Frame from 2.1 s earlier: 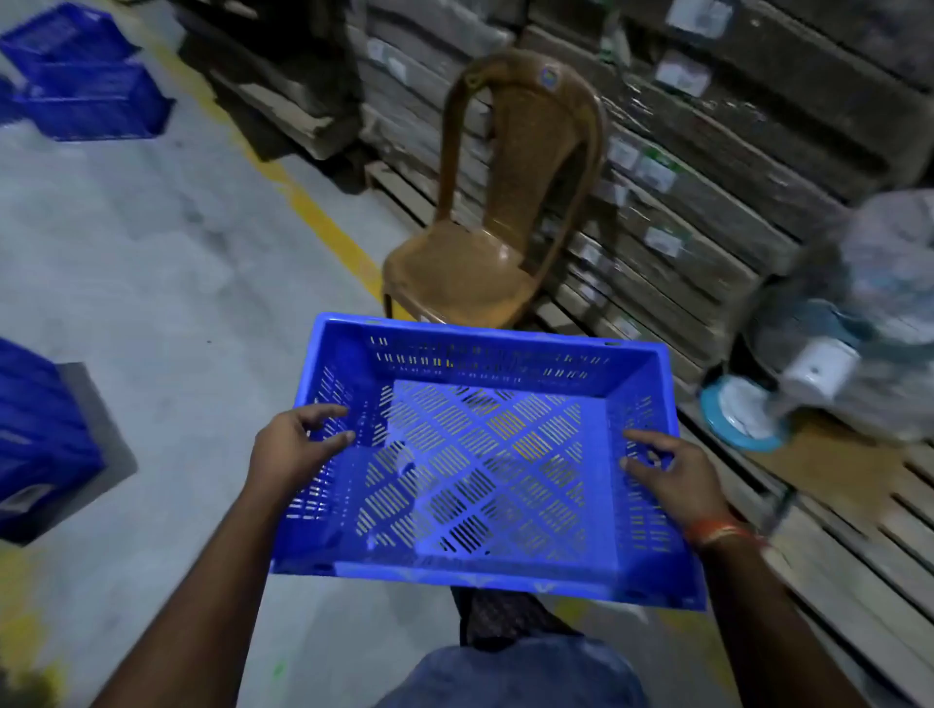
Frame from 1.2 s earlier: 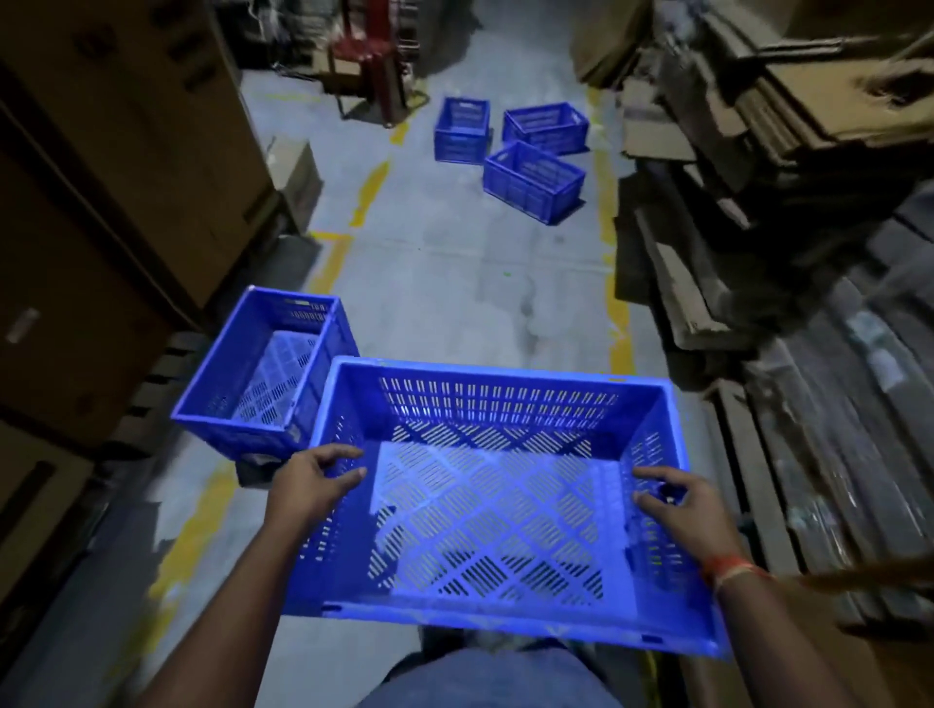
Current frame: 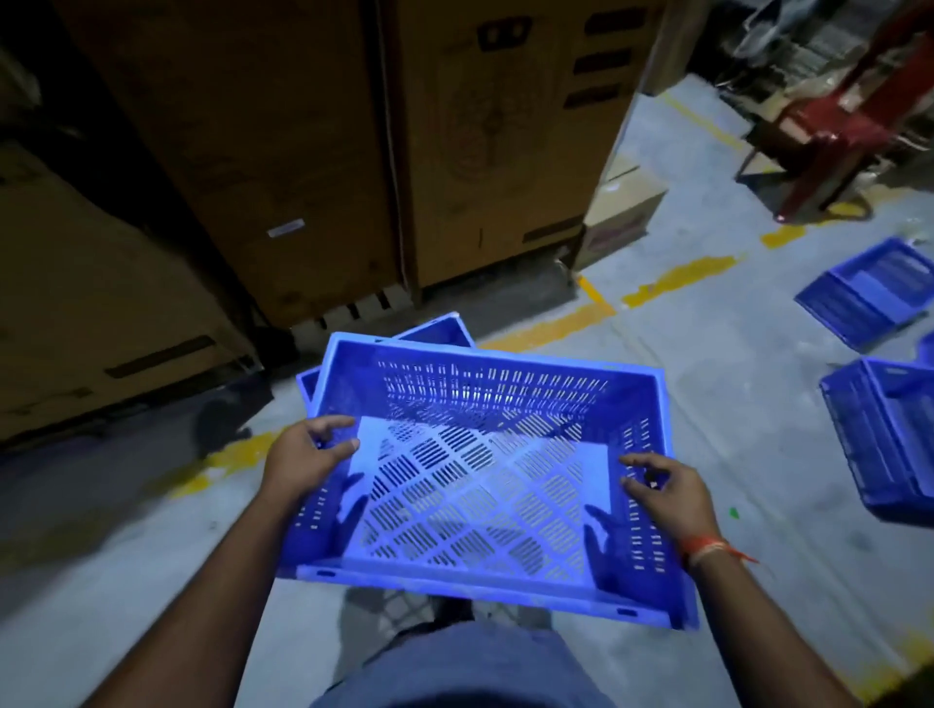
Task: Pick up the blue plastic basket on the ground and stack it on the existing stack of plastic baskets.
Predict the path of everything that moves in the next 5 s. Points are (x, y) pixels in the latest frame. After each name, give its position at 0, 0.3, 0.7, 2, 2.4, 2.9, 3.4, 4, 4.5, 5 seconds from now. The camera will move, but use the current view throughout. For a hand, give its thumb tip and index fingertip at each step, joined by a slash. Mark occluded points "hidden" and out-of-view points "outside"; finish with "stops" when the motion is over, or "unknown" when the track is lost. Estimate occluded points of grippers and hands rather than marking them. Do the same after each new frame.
blue plastic basket: (486, 479) (460, 434) (447, 407) (408, 378) (408, 377) (405, 373) (398, 370) stops
left hand: (356, 446)/(353, 426) (329, 426)/(323, 410) (333, 414)/(326, 397) (309, 391)/(307, 382) (311, 388)/(306, 379) (315, 394)/(310, 383) (311, 392)/(307, 383) (312, 392)/(308, 386) (311, 397)/(304, 390) (313, 399)/(304, 394)
right hand: (624, 489)/(621, 466) (576, 408)/(571, 390) (540, 361)/(533, 345) (464, 334)/(463, 329) stops

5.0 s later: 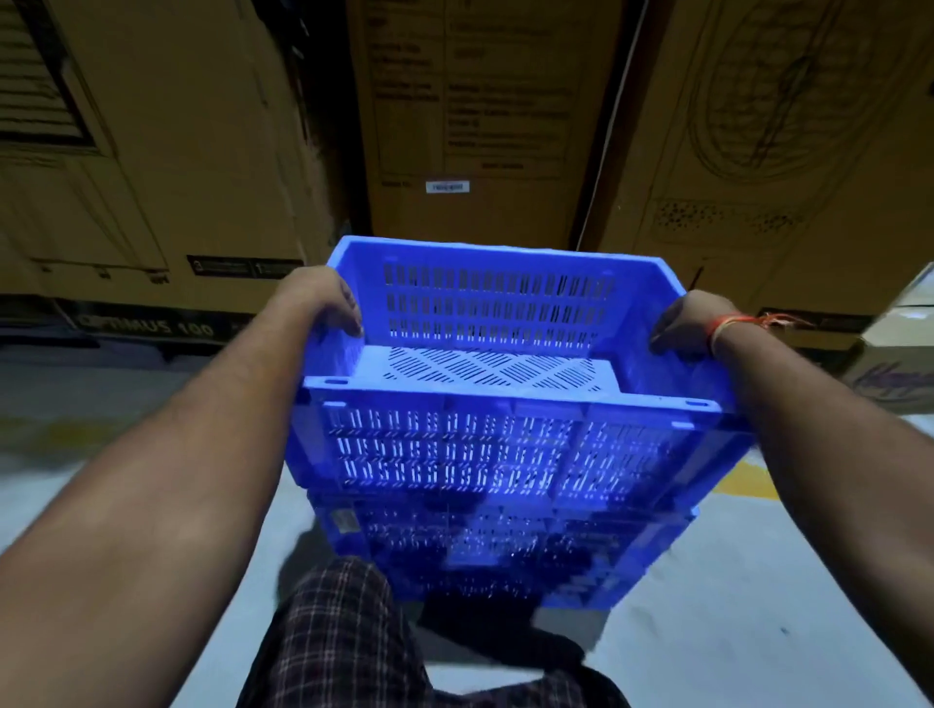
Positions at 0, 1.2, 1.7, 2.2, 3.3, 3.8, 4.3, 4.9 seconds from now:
blue plastic basket: (508, 372) (522, 378) (515, 371) (513, 390) (483, 420) stops

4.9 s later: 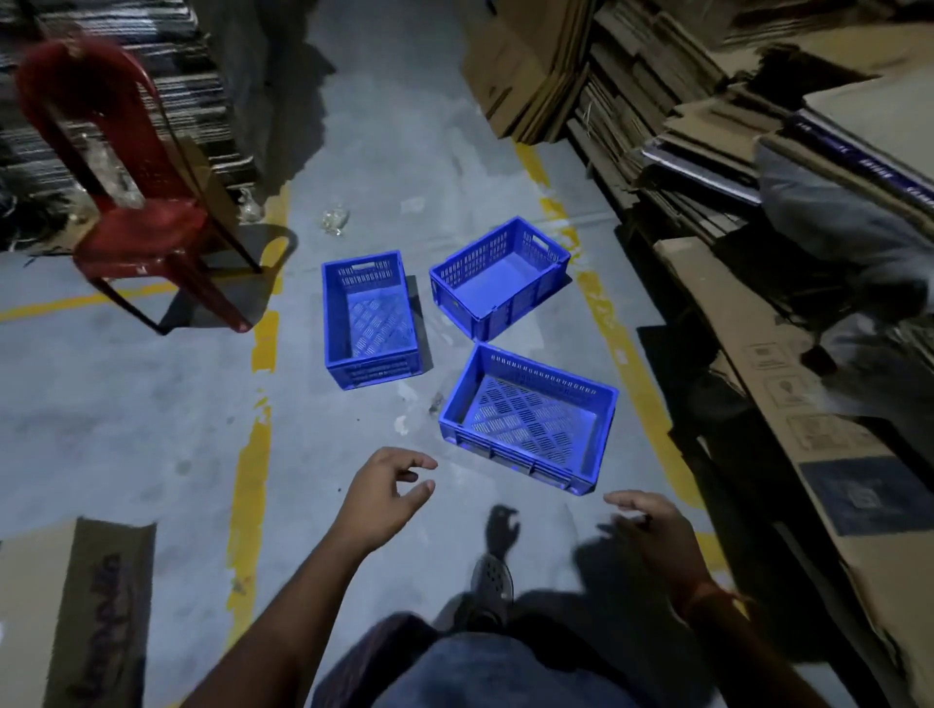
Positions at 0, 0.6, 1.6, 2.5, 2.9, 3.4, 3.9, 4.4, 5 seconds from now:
blue plastic basket: (527, 418) (527, 418) (528, 416) (570, 381) (604, 479) outside outside hidden hidden
left hand: (429, 486)/(435, 472) (467, 360)/(471, 348) (475, 388)/(477, 384) (504, 304)/(507, 296) (570, 355)/(584, 348) (744, 706)/(764, 706) outside unknown
right hand: (618, 530)/(605, 508) (589, 411)/(587, 402) (588, 431)/(589, 421) (678, 439)/(681, 412) (687, 627)/(717, 623) outside outside unknown

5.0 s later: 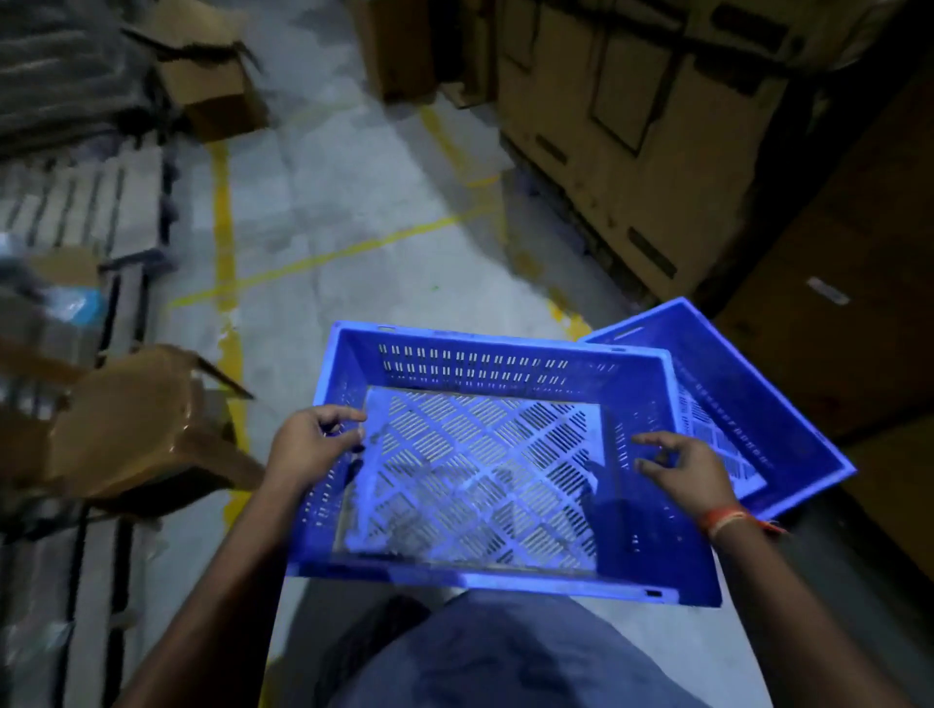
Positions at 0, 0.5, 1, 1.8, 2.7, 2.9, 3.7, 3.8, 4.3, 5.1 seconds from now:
blue plastic basket: (501, 463) (555, 373) (618, 360) (745, 342) (750, 349) (750, 349) (749, 349) (745, 351) (725, 355) (730, 357)
left hand: (363, 440)/(362, 429) (465, 311)/(468, 302) (556, 293)/(560, 286) (665, 286)/(675, 281) (667, 294)/(677, 290) (669, 294)/(677, 290) (670, 294)/(673, 290) (669, 295)/(672, 291) (645, 303)/(660, 297) (648, 304)/(658, 297)
right hand: (639, 468)/(634, 445) (677, 455)/(685, 434) (725, 484)/(738, 468) (833, 462)/(847, 452) (828, 462)/(837, 455) (832, 464)/(837, 454) (825, 462)/(834, 455) (825, 465)/(835, 460) (808, 482)/(820, 475) (810, 476)/(827, 469)

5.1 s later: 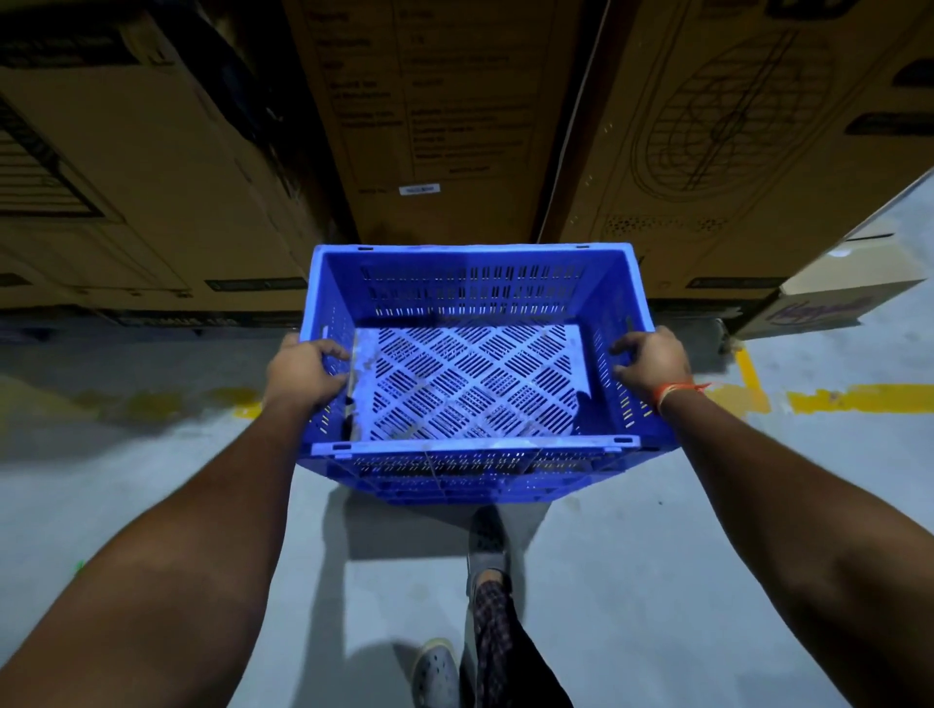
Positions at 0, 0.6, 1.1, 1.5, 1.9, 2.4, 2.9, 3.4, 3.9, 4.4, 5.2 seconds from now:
blue plastic basket: (482, 361) (482, 366) (484, 372) (471, 367) (628, 345) stops
left hand: (345, 378)/(344, 360) (344, 371)/(345, 354) (351, 368)/(348, 353) (379, 343)/(373, 319) (599, 423)/(616, 397) outside outside outside outside outside outside
right hand: (618, 371)/(616, 351) (616, 366)/(613, 347) (618, 365)/(613, 349) (646, 369)/(659, 333) (826, 549)/(839, 512) outside outside outside outside outside outside

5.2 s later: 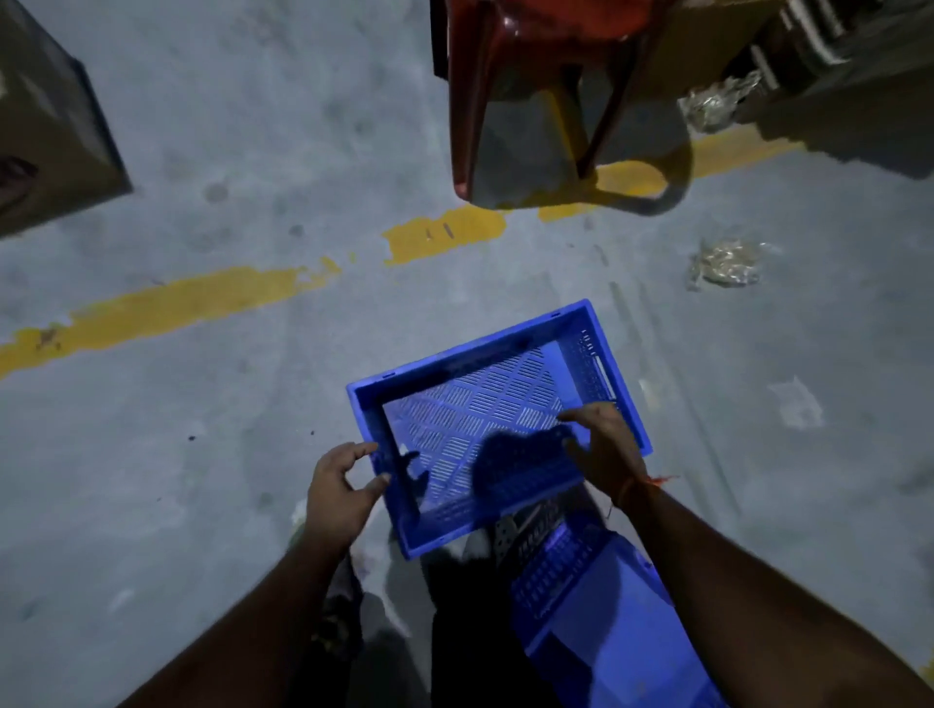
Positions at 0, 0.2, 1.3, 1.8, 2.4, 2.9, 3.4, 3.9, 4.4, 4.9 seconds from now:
blue plastic basket: (496, 426) (490, 429) (454, 462) outside outside hidden hidden hidden hidden hidden
left hand: (391, 479)/(380, 453) (408, 470)/(398, 447) (277, 493)/(266, 474) unknown
right hand: (575, 449)/(564, 427) (590, 415)/(586, 393) (620, 431)/(606, 403) (134, 642)/(36, 665) unknown

